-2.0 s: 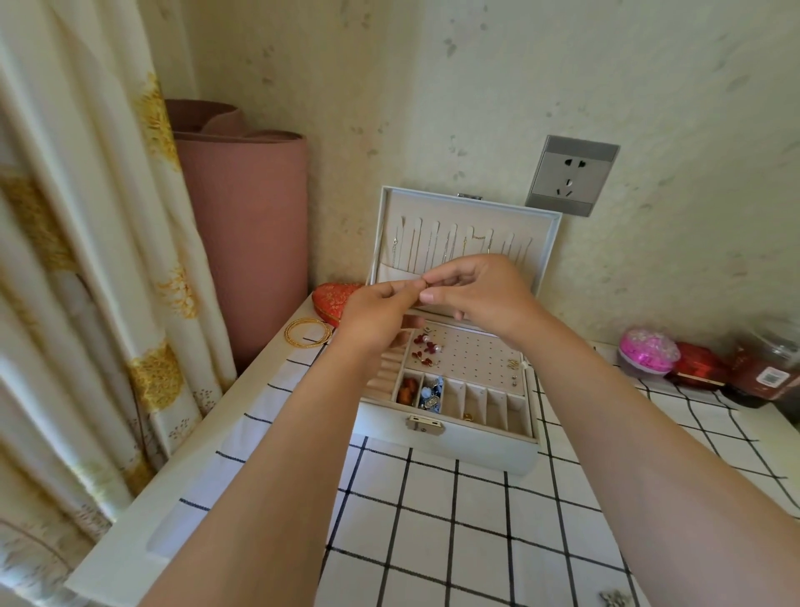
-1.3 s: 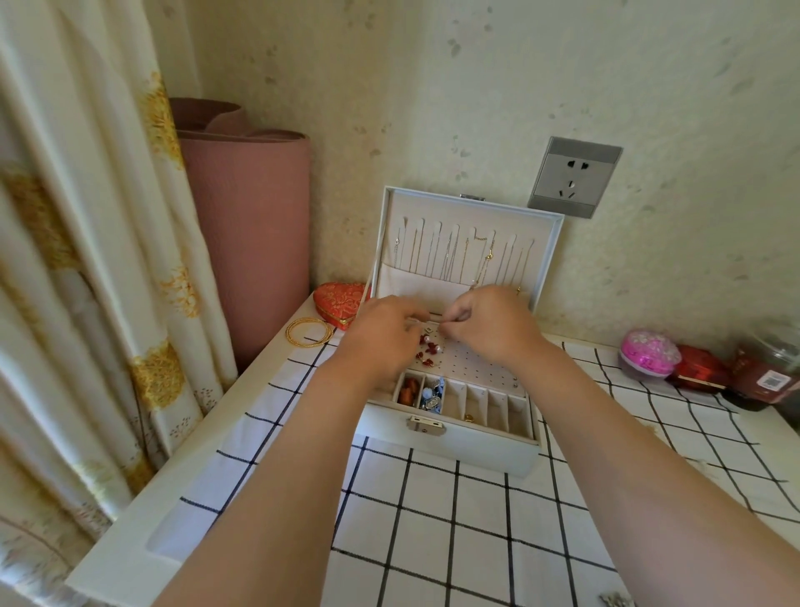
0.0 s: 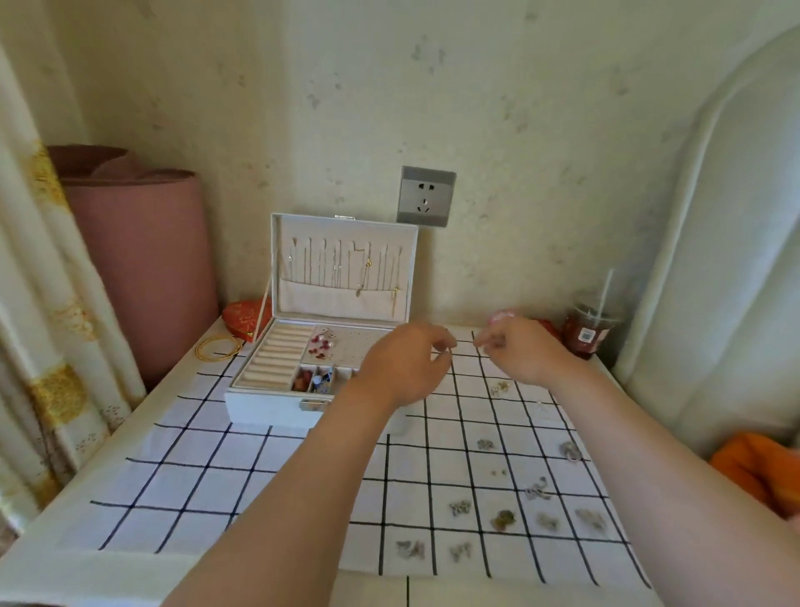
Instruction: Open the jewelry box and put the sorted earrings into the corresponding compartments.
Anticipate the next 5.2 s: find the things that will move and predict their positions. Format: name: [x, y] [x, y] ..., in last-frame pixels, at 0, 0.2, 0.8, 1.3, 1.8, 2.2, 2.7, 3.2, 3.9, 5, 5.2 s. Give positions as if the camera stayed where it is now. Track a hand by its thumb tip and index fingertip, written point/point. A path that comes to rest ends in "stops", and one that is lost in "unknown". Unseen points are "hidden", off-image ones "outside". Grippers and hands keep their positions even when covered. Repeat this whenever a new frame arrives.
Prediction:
gold flower earring: [504, 387] [504, 387] [502, 377] [501, 369] [457, 319] [372, 291] [339, 335] stops
gold flower earring: [496, 392] [496, 392] hidden hidden [446, 325] [342, 301] [315, 300] [318, 305] [335, 310] [345, 345] [347, 345]
left hand: [448, 350]/[455, 340] [494, 388]/[499, 377] [506, 405]/[507, 397] [506, 408]/[505, 404] [445, 328]/[449, 328] [340, 305]/[342, 295] [314, 297]/[314, 297] [318, 303]/[315, 304] [327, 304]/[333, 309] [331, 345]/[347, 332] [336, 336]/[345, 320]
right hand: [492, 348]/[470, 349] [523, 385]/[498, 367] [511, 394]/[507, 397] [507, 359]/[500, 362] [465, 317]/[456, 308] [387, 294]/[376, 284] [338, 333]/[338, 328] [338, 334]/[332, 334] [342, 315]/[340, 310] [358, 338]/[340, 342] [363, 333]/[347, 331]

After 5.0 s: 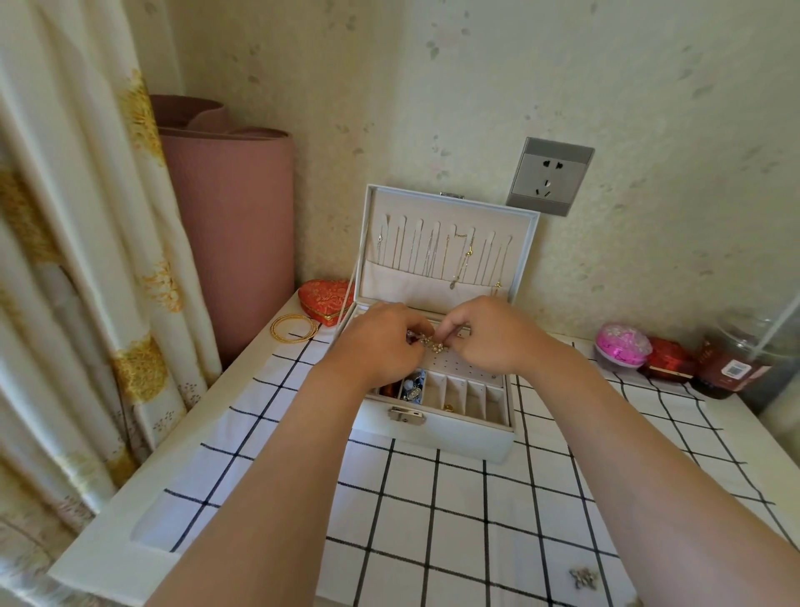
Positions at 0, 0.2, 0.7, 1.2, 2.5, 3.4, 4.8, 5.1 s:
small dark silver earring: [614, 495] [614, 495] [614, 495] hidden [491, 326] [443, 296] [421, 327] [421, 327]
small dark silver earring: [603, 493] [603, 493] [603, 493] hidden [487, 335] [414, 289] [431, 283] [435, 274]
left hand: [421, 344]/[438, 330] [429, 335]/[439, 317] [583, 423]/[589, 414] [618, 496]/[611, 489] [493, 333]/[493, 334] [413, 286]/[410, 286] [427, 277]/[428, 284] [430, 271]/[436, 276]
right hand: [451, 339]/[430, 341] [459, 334]/[440, 330] [626, 433]/[604, 425] [617, 507]/[603, 490] [492, 327]/[494, 320] [438, 297]/[434, 297] [436, 289]/[430, 278] [439, 280]/[437, 267]

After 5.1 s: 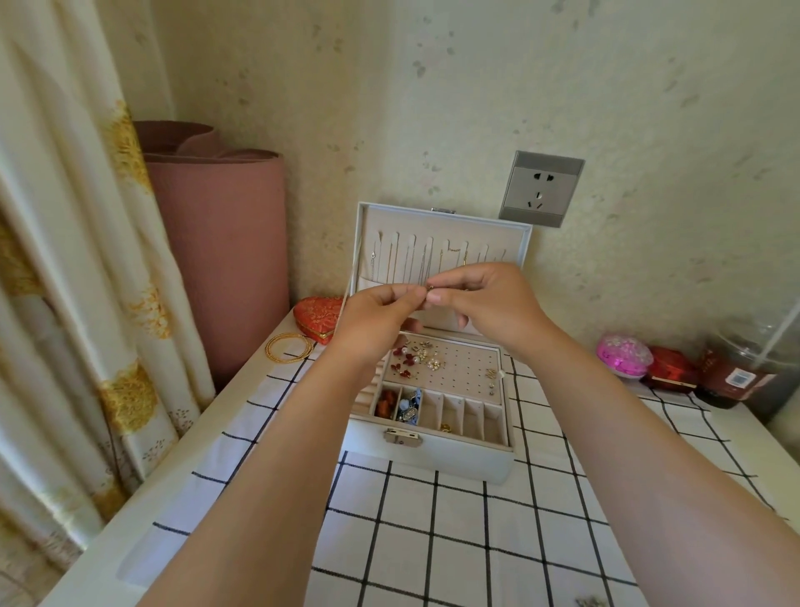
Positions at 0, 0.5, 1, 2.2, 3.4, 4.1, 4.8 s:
small dark silver earring: [426, 292] [434, 337] [432, 341] [456, 366] [456, 366] hidden hidden
silver star earring: outside outside outside outside [571, 458] [457, 318] [442, 336]
silver star earring: outside outside outside outside [559, 464] [454, 326] [409, 318]
left hand: [423, 288]/[429, 292] [413, 339]/[431, 328] [421, 348]/[431, 337] [634, 542]/[614, 535] [551, 475]/[567, 472] [457, 326]/[459, 338] [407, 317]/[403, 314]
right hand: [432, 297]/[430, 283] [436, 342]/[434, 342] [433, 344]/[432, 348] [633, 539]/[605, 529] [569, 473]/[562, 444] [469, 329]/[454, 318] [441, 336]/[443, 338]

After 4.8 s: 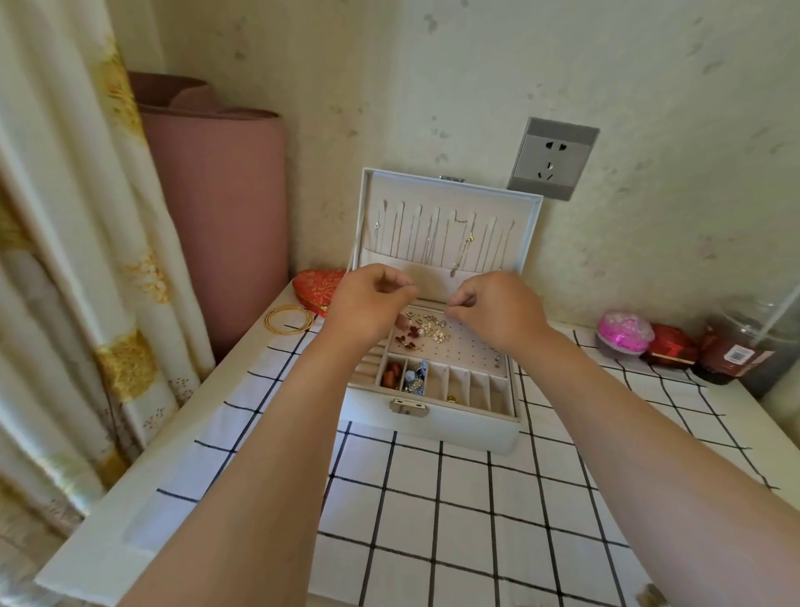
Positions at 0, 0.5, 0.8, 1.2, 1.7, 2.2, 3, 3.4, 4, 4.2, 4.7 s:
silver star earring: [415, 289] [420, 290] [438, 274] [437, 263] [459, 309] [452, 320] [453, 321] stops
silver bar earring: outside outside outside outside outside outside outside outside outside outside [524, 535]
left hand: [413, 288]/[409, 286] [419, 288]/[416, 286] [433, 271]/[434, 273] [437, 258]/[438, 264] [411, 312]/[427, 295] [436, 337]/[440, 295] [435, 338]/[436, 294] [432, 341]/[427, 298] [471, 354]/[472, 342] [512, 440]/[506, 430] outside
right hand: [445, 309]/[448, 311] [460, 307]/[447, 310] [445, 295]/[441, 274] [441, 269]/[439, 259] [457, 311]/[460, 309] [453, 320]/[462, 319] [457, 325]/[465, 325] [471, 326]/[458, 326] [491, 351]/[482, 344] [524, 445]/[516, 440] outside

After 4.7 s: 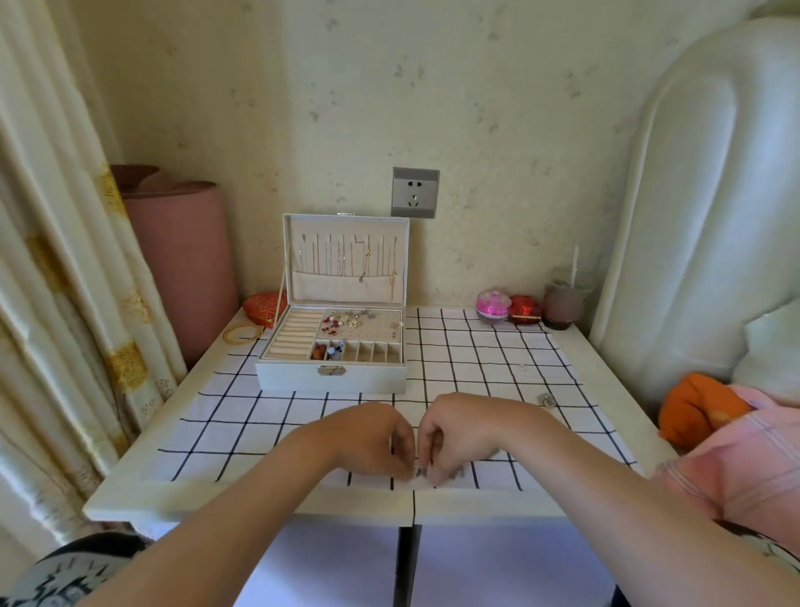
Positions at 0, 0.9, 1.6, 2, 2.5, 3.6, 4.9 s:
silver bar earring: [421, 472] [406, 348] [362, 287] [374, 291] [381, 309] hidden hidden
silver bar earring: [403, 424] [397, 351] [358, 290] [359, 288] [357, 290] [377, 280] hidden
left hand: [414, 476]/[416, 467] [396, 355]/[399, 353] [359, 287]/[361, 293] [360, 287]/[357, 284] [358, 288]/[355, 290] [371, 282]/[376, 278] [377, 323]/[380, 310]
right hand: [432, 482]/[425, 468] [405, 359]/[404, 346] [364, 293]/[360, 282] [374, 291]/[372, 291] [380, 308]/[378, 309] [381, 283]/[379, 281] [386, 311]/[377, 317]

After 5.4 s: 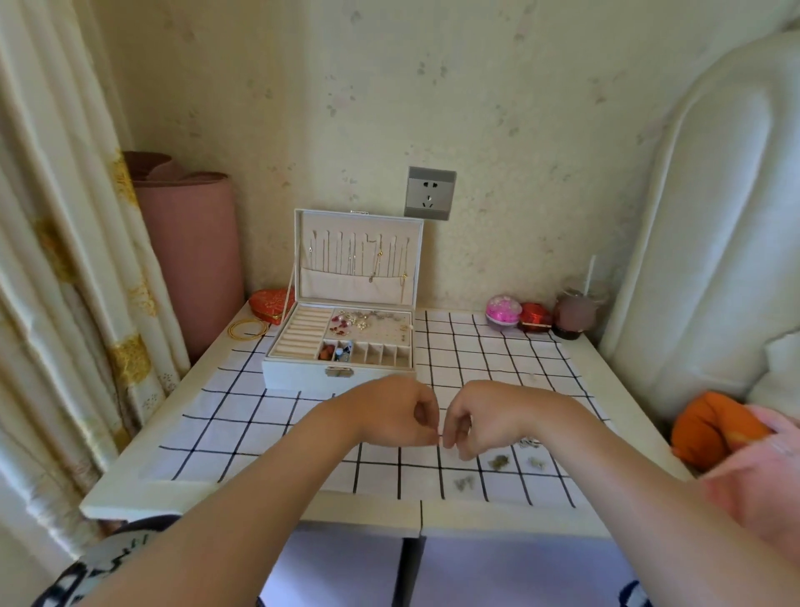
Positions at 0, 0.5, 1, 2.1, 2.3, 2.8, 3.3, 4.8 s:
pale silver earring: [469, 482] [470, 472] [453, 404] [377, 312] [375, 315] [376, 318] [376, 318] hidden
pale silver earring: [460, 484] [463, 486] [441, 411] [353, 278] [354, 280] [356, 284] [366, 277] [386, 323]
left hand: [439, 436]/[438, 427] [470, 489]/[466, 474] [442, 417]/[443, 411] [350, 278]/[352, 276] [351, 280]/[353, 281] [352, 282]/[356, 285] [361, 274]/[364, 275] [375, 326]/[381, 313]
right hand: [460, 454]/[446, 450] [472, 471]/[473, 466] [456, 407]/[449, 398] [381, 316]/[377, 315] [380, 318]/[376, 320] [379, 308]/[375, 312] [367, 287]/[369, 275] [390, 321]/[387, 322]

